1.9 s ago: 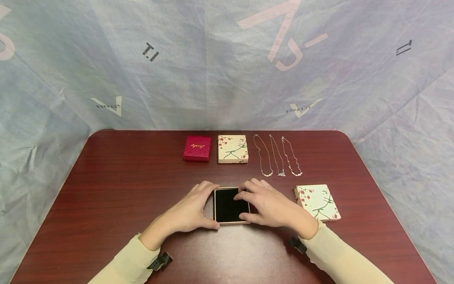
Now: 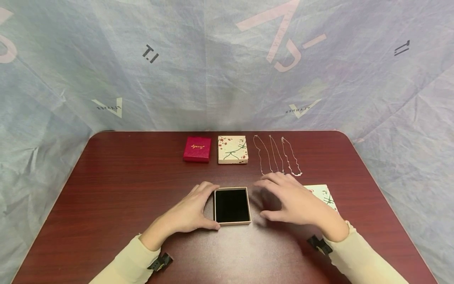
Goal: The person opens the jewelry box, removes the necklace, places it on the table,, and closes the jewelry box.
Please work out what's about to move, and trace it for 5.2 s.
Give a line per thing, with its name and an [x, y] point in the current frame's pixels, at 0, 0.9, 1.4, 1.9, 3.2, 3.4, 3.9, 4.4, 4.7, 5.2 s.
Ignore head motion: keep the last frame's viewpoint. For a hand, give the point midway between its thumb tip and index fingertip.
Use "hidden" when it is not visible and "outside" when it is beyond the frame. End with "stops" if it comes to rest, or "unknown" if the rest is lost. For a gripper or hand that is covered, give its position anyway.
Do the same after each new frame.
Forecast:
cream floral box lid: [321, 196] [321, 196] [316, 203] [316, 203] [302, 193] [295, 191] [276, 190] [259, 194] [251, 195] [240, 198]
right hand: [259, 200] [295, 197] [309, 203] [314, 205] [301, 194] [295, 192] [277, 191] [260, 194] [253, 196] [242, 198]

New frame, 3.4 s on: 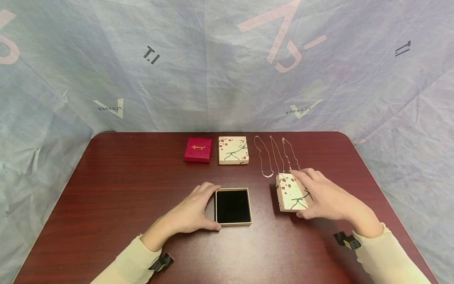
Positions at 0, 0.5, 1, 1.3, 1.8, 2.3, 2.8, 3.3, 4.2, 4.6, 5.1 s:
cream floral box lid: [296, 192] [277, 190] [260, 194] [251, 196] [241, 198] [234, 201] [232, 204] stops
right hand: [296, 193] [278, 192] [261, 195] [253, 196] [242, 199] [235, 202] [233, 204] [233, 205] [244, 206] stops

